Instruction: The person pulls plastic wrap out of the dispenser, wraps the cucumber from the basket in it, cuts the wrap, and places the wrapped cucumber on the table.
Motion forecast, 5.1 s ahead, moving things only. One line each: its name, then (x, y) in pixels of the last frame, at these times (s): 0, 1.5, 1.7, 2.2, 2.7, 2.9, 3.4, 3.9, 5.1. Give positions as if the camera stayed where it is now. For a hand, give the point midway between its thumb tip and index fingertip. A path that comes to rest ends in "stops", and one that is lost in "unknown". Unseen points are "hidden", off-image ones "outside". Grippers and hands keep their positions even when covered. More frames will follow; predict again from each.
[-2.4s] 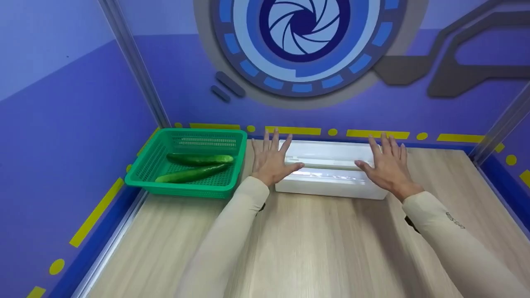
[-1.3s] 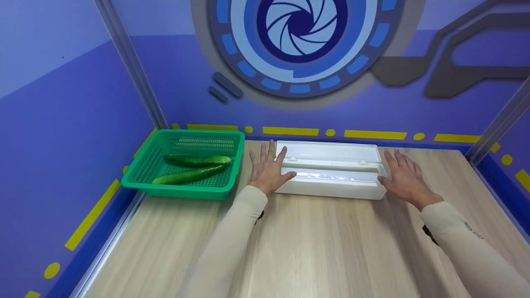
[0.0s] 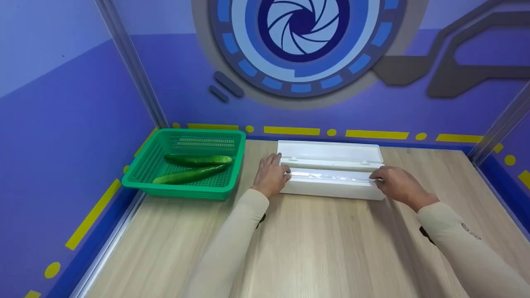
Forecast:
clear plastic wrap: (330, 177) (330, 173) (331, 172) (331, 173) (333, 172) (333, 170) (333, 166) (334, 163) (338, 153)
left hand: (292, 177) (290, 168) (291, 167) (294, 172) (295, 170) (294, 167) (293, 162) (292, 157) (293, 139)
right hand: (375, 184) (377, 174) (376, 176) (373, 178) (377, 173) (378, 171) (383, 165) (384, 159) (398, 143)

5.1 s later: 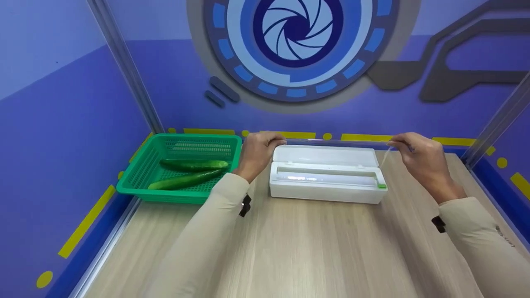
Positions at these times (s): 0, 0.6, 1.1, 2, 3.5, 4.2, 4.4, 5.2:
clear plastic wrap: (333, 157) (335, 164) (336, 175) (333, 196) (330, 217) (329, 222) stops
left hand: (289, 144) (289, 150) (290, 167) (290, 199) (281, 244) stops
right hand: (392, 147) (398, 157) (397, 180) (393, 217) (382, 254) (379, 259) (377, 254) (374, 255)

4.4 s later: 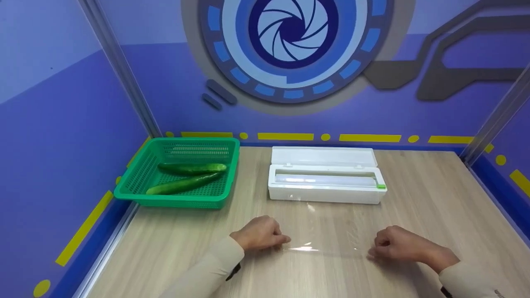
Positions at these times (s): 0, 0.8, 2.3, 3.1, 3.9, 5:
left hand: (285, 247) (285, 248) (293, 242) (294, 243) (292, 242) (260, 184)
right hand: (378, 255) (375, 256) (366, 241) stops

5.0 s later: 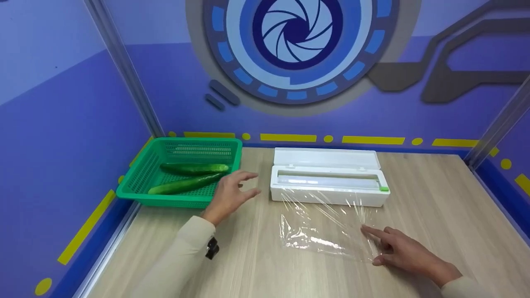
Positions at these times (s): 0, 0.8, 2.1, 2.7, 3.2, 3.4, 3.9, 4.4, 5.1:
green cucumber: (186, 185) (186, 185) (187, 184) (186, 185) (185, 187) (185, 189) (188, 188) (193, 178) (201, 171)
left hand: (262, 186) (228, 169) (202, 180) (200, 183) (200, 185) (201, 187) (205, 186) (209, 176) (224, 165)

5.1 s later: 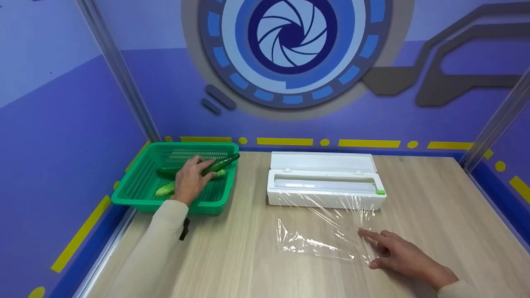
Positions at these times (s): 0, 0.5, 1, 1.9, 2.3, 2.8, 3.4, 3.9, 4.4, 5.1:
green cucumber: (197, 175) (214, 174) (235, 179) (271, 198) (281, 207) (298, 216) (317, 228) (322, 233) (326, 235) (325, 237)
left hand: (220, 169) (237, 171) (258, 179) (294, 201) (304, 211) (319, 221) (336, 234) (342, 239) (346, 241) (346, 241)
right hand: (365, 250) (367, 247) (367, 245) (367, 244) (368, 244) (367, 243) (367, 244) (367, 244) (368, 245) (373, 240)

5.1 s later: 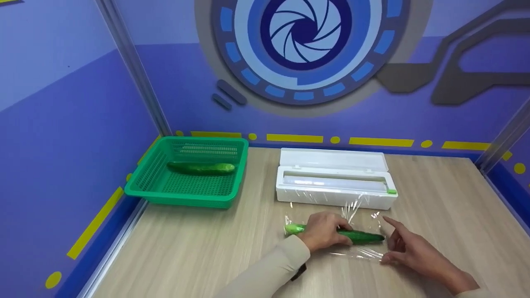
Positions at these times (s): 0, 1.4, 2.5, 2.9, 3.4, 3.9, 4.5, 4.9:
left hand: (354, 240) (354, 239) (355, 240) (354, 240) (356, 240) (343, 232) (306, 247) (299, 251)
right hand: (383, 240) (383, 258) (379, 233) (378, 237) (374, 244) stops

